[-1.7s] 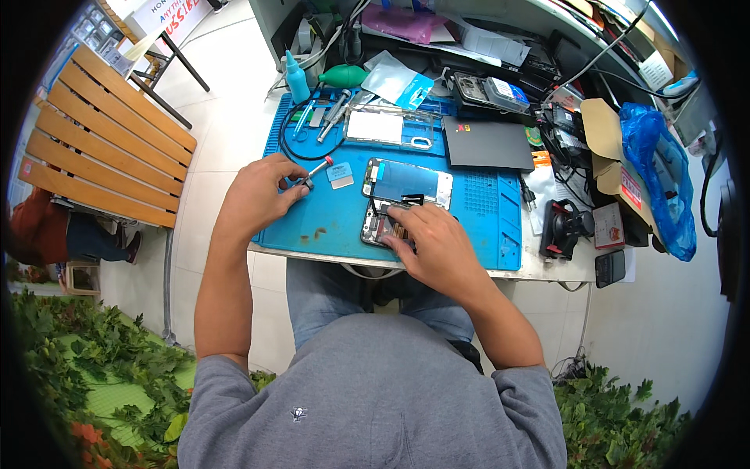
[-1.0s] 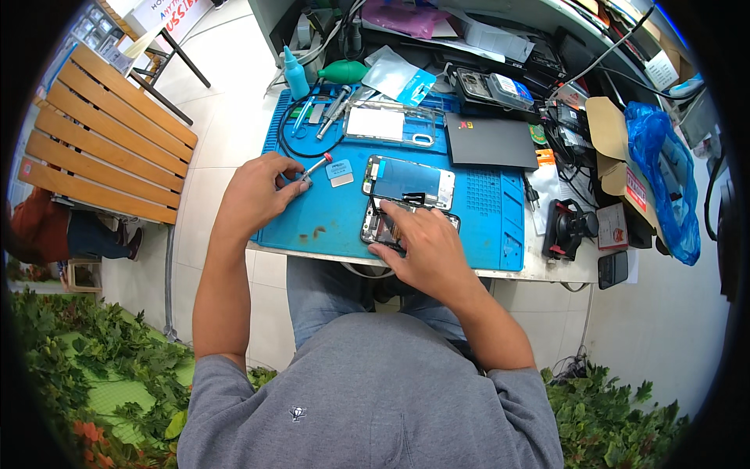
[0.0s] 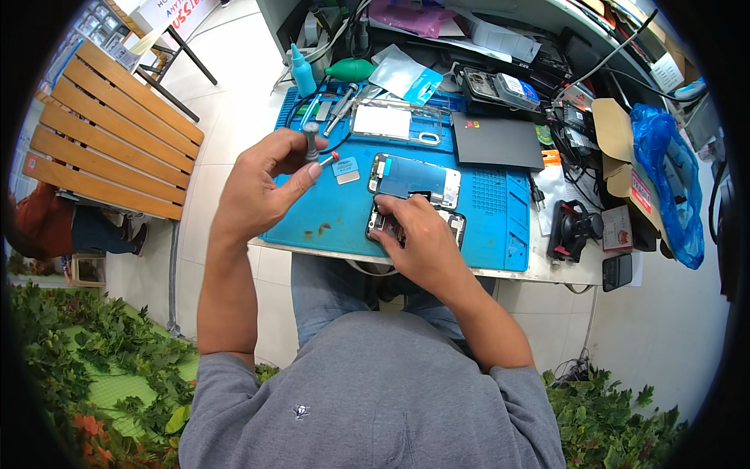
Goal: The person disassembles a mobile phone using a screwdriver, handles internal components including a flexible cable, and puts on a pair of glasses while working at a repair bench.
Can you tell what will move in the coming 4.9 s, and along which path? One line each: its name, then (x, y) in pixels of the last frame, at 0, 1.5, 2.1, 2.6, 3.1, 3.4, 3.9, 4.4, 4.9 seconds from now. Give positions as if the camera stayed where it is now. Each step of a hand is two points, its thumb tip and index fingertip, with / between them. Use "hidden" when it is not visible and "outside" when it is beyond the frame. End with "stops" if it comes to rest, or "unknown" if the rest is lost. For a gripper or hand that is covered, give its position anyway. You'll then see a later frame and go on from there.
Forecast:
grey metal screwdriver: (312, 144) (374, 190) (370, 188) (372, 190) (370, 187) (375, 192) stops
left hand: (315, 175)/(316, 150) (381, 202)/(381, 161) (378, 201)/(373, 159) (379, 202)/(377, 162) (378, 201)/(374, 161) (383, 204)/(386, 169) (378, 202)/(390, 167) (383, 207)/(393, 165) (380, 200)/(399, 170)
right hand: (377, 238)/(380, 203) (373, 249)/(381, 228) stops

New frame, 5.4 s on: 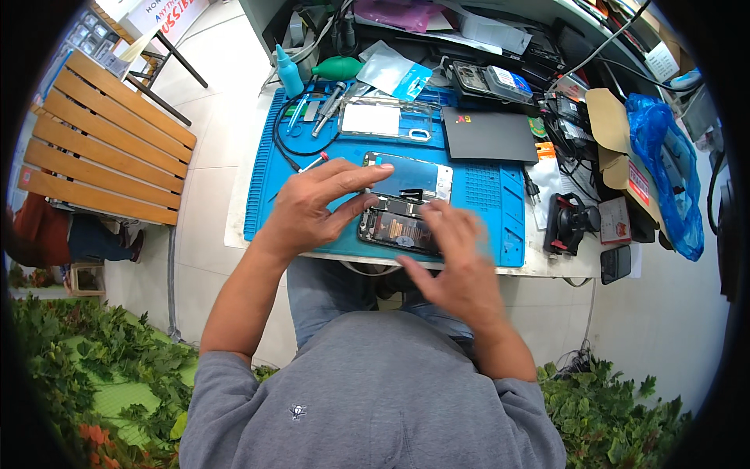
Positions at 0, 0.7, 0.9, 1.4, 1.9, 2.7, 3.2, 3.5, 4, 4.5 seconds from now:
grey metal screwdriver: (366, 191) (363, 192) (365, 192) (362, 187) (364, 192) (339, 175) (341, 90) (341, 94) (310, 96) (353, 193)
left hand: (369, 204)/(388, 169) (356, 199)/(384, 161) (360, 200)/(384, 163) (365, 200)/(387, 161) (365, 206)/(386, 162) (359, 194)/(345, 133) (360, 93)/(331, 64) (362, 95)/(334, 66) (321, 91)/(296, 64) (363, 212)/(365, 193)
right hand: (411, 256)/(428, 212) (449, 250)/(456, 209) (450, 247)/(459, 208) (409, 227)/(411, 216) (390, 215)/(394, 210) (401, 213)/(404, 209) (390, 112)/(387, 107) (380, 119)/(381, 114) (390, 120)/(388, 117) (388, 210)/(389, 198)

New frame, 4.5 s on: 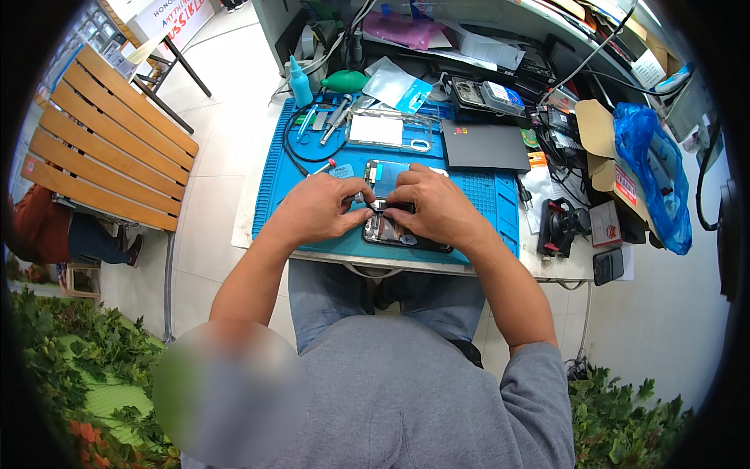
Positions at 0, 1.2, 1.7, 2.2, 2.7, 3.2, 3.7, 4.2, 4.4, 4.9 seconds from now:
grey metal screwdriver: (359, 198) (359, 204) (359, 208) (353, 205) (340, 185) (329, 194) (317, 206) stops
small dark metal bracket: hidden (392, 212) (392, 136) stops
left hand: (368, 217)/(369, 199) (371, 220)/(371, 208) (375, 224)/(379, 204) (373, 221)/(381, 192) (341, 179)/(363, 146) (372, 204)/(420, 186) (379, 217)/(413, 202) (391, 223)/(404, 214) (385, 218)/(404, 209) (370, 190)/(390, 174)
right hand: (391, 215)/(391, 204) (400, 217)/(404, 213) (398, 142)/(401, 138) (402, 141)/(403, 139) (419, 243)/(419, 237) stops

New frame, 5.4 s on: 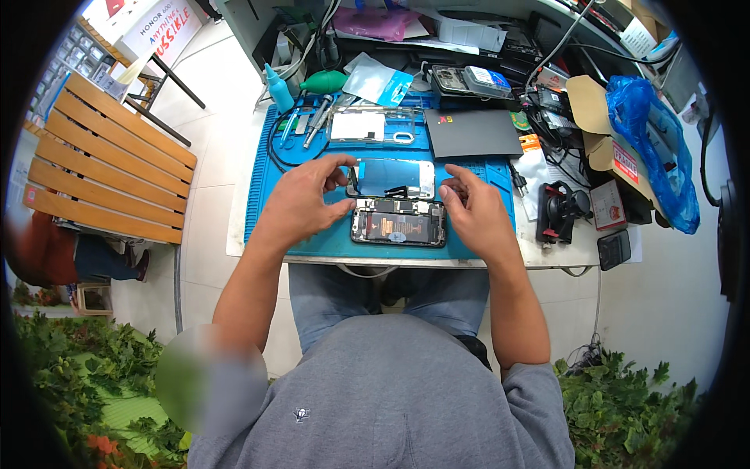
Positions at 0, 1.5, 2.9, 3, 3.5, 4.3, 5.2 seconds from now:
grey metal screwdriver: (296, 211) (296, 211) (308, 219) (271, 198) (275, 171) (294, 156) (294, 156)
opened phone body with battery: (398, 223) (368, 96) (368, 107) stops
phone screen assembly with flex cables: (391, 179) (391, 179) (389, 179) (390, 178) (387, 182) (402, 203) (404, 203)
small blue and grey pry card: (327, 178) (327, 178) (327, 178) (327, 178) (327, 178) (327, 178) (300, 132)
left hand: (355, 203)/(353, 162) (333, 90)/(331, 83) (305, 229)/(310, 212) (294, 199)/(296, 185) (296, 174)/(290, 160) (310, 192)/(308, 173) (295, 127)/(302, 117)
right hand: (442, 190)/(447, 172) (413, 116)/(411, 86) (422, 203)/(413, 164) (422, 201)/(408, 158) (419, 200)/(404, 160) (420, 225)/(407, 177) (420, 233)/(414, 190)

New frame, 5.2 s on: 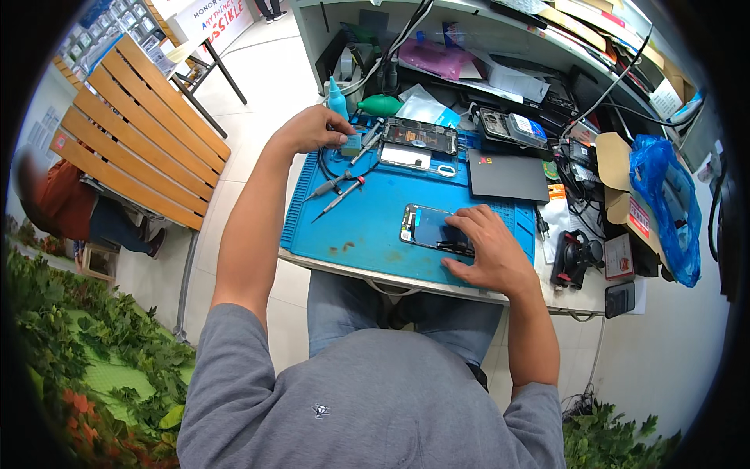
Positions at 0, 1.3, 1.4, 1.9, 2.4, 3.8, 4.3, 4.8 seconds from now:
grey metal screwdriver: (325, 189) (371, 195) (360, 181) (328, 185) stops
red-capped silver screwdriver: (339, 199) hidden hidden (342, 194) (370, 180) (388, 179) (399, 186) (401, 189)
left hand: (346, 142)/(353, 133) (373, 212)/(371, 187) (360, 203)/(358, 177) (329, 198)/(331, 183) (368, 198)/(367, 185) (397, 197)/(389, 148) (406, 201)/(414, 166) (409, 196)/(419, 165)
right hand: (449, 261)/(450, 220) (431, 250)/(427, 210) (431, 250)/(428, 211) (432, 250)/(430, 212) (428, 251)/(426, 207) unknown

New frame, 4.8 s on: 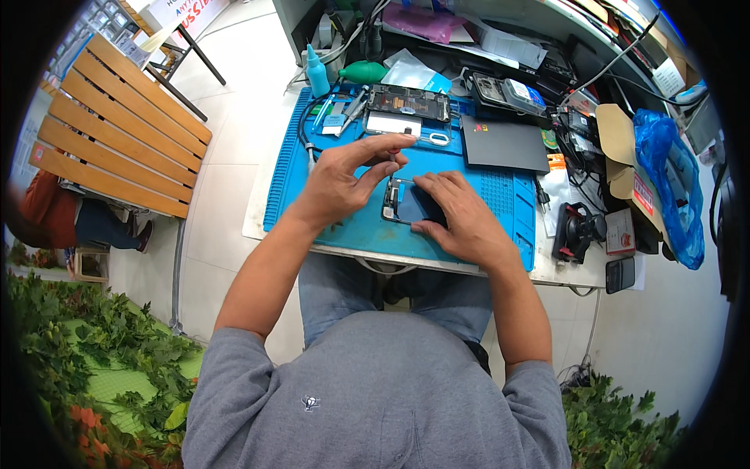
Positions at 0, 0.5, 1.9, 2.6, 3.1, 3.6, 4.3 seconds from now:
red-capped silver screwdriver: (391, 161) (387, 160) (388, 157) (377, 156) (341, 108) (350, 99) (344, 150)
left hand: (399, 168)/(409, 134) (395, 166)/(415, 130) (392, 171)/(413, 124) (388, 177)/(398, 121) (364, 117)/(339, 75) (367, 99)/(341, 65) (356, 155)/(339, 100)
right hand: (418, 228)/(419, 180) (418, 228)/(414, 185) (425, 232)/(431, 182) (431, 187)/(421, 172) (424, 154)/(419, 143) (390, 123)/(392, 119) (411, 139)/(410, 132)

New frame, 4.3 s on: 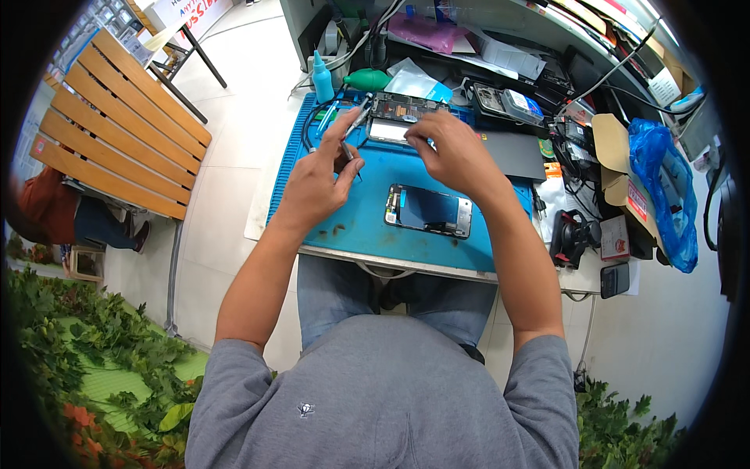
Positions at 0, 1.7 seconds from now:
red-capped silver screwdriver: (349, 156) (395, 178)
left hand: (360, 162)/(346, 107) (400, 194)/(418, 159)
right hand: (414, 147)/(413, 140) (430, 220)/(407, 211)

